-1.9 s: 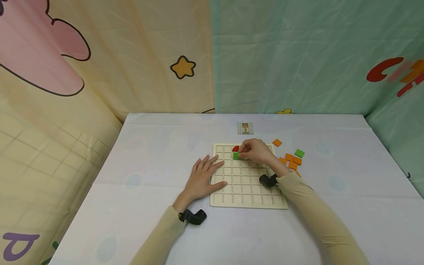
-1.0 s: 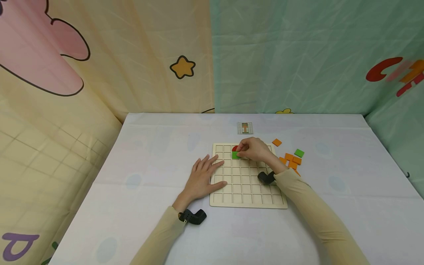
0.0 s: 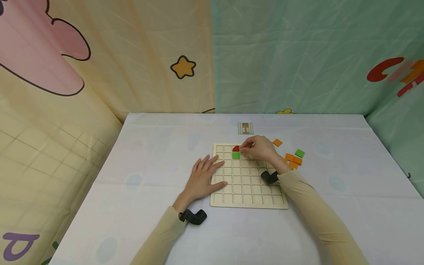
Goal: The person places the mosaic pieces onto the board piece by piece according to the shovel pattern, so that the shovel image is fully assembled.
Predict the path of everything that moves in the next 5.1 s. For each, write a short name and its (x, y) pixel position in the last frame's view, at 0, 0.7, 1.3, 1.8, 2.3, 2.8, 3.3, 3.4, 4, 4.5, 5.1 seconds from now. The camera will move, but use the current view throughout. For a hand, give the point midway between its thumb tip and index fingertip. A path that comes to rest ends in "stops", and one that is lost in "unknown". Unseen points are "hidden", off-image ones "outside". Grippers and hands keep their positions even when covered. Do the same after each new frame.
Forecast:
orange square tile: (278, 142) (277, 142) (277, 142) (279, 143) (281, 145) (281, 146) (279, 142) (277, 142) (263, 145) (252, 149) (245, 154)
right hand: (241, 150) (265, 139) (276, 140) (279, 143) (281, 146) (283, 145) (280, 143) (278, 142) (265, 146) (253, 149) (246, 152)

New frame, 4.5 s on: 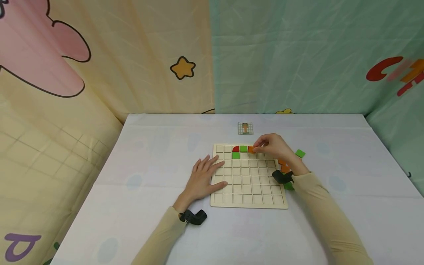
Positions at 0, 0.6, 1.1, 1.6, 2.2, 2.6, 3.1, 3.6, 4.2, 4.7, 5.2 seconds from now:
orange square tile: (252, 149) (245, 154) stops
green square tile: (300, 153) (300, 153) (300, 153) (300, 153) (300, 153) (300, 153) (300, 153) (300, 152) (301, 153) (299, 150) (286, 148)
right hand: (253, 149) (246, 152) (245, 154) (245, 154) (252, 150) (276, 145) (293, 147) (299, 152) (301, 154) (300, 150) (287, 149)

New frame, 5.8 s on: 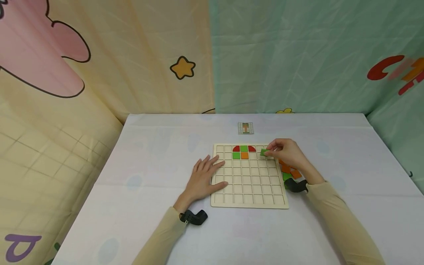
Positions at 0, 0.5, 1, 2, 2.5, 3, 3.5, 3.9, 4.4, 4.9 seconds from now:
green square tile: (264, 152) (256, 154) (253, 156) stops
right hand: (266, 153) (258, 153) (255, 153) (254, 153) (256, 153) (271, 150) (283, 153) (288, 157) stops

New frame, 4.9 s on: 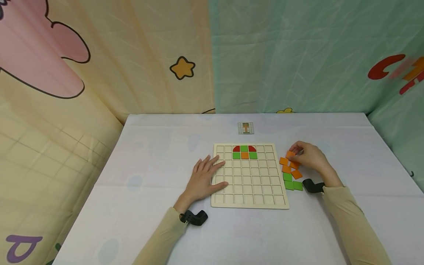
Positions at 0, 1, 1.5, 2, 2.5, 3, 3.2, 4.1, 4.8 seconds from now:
orange square tile: (290, 155) (289, 152) (285, 149) (271, 151) (254, 155) (242, 161) (240, 162) (237, 163) (237, 163)
right hand: (289, 156) (290, 152) (286, 150) (271, 153) (254, 157) (243, 160) (240, 161) stops

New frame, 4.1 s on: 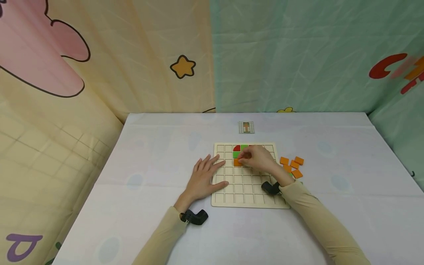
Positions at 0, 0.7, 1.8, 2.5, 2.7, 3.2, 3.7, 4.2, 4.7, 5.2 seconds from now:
orange square tile: (284, 160) (284, 160) hidden (284, 160) (285, 160) (284, 160) (285, 160) (285, 160) (284, 157) (267, 158)
right hand: (238, 161) (239, 159) (271, 158) (280, 160) (281, 161) (282, 162) (283, 161) (284, 161) (284, 158) (268, 159)

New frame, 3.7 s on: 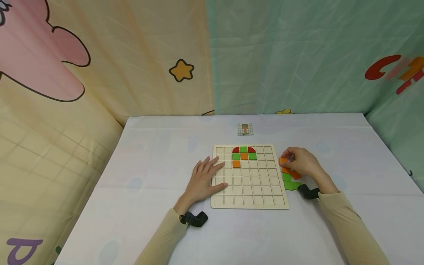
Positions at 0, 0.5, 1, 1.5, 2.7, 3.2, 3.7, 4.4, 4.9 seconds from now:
orange square tile: (283, 161) (283, 161) (283, 158) (266, 159) (245, 164) stops
right hand: (282, 162) (282, 162) (282, 159) (266, 160) (246, 163) (245, 162) (260, 157) (293, 160) (297, 161)

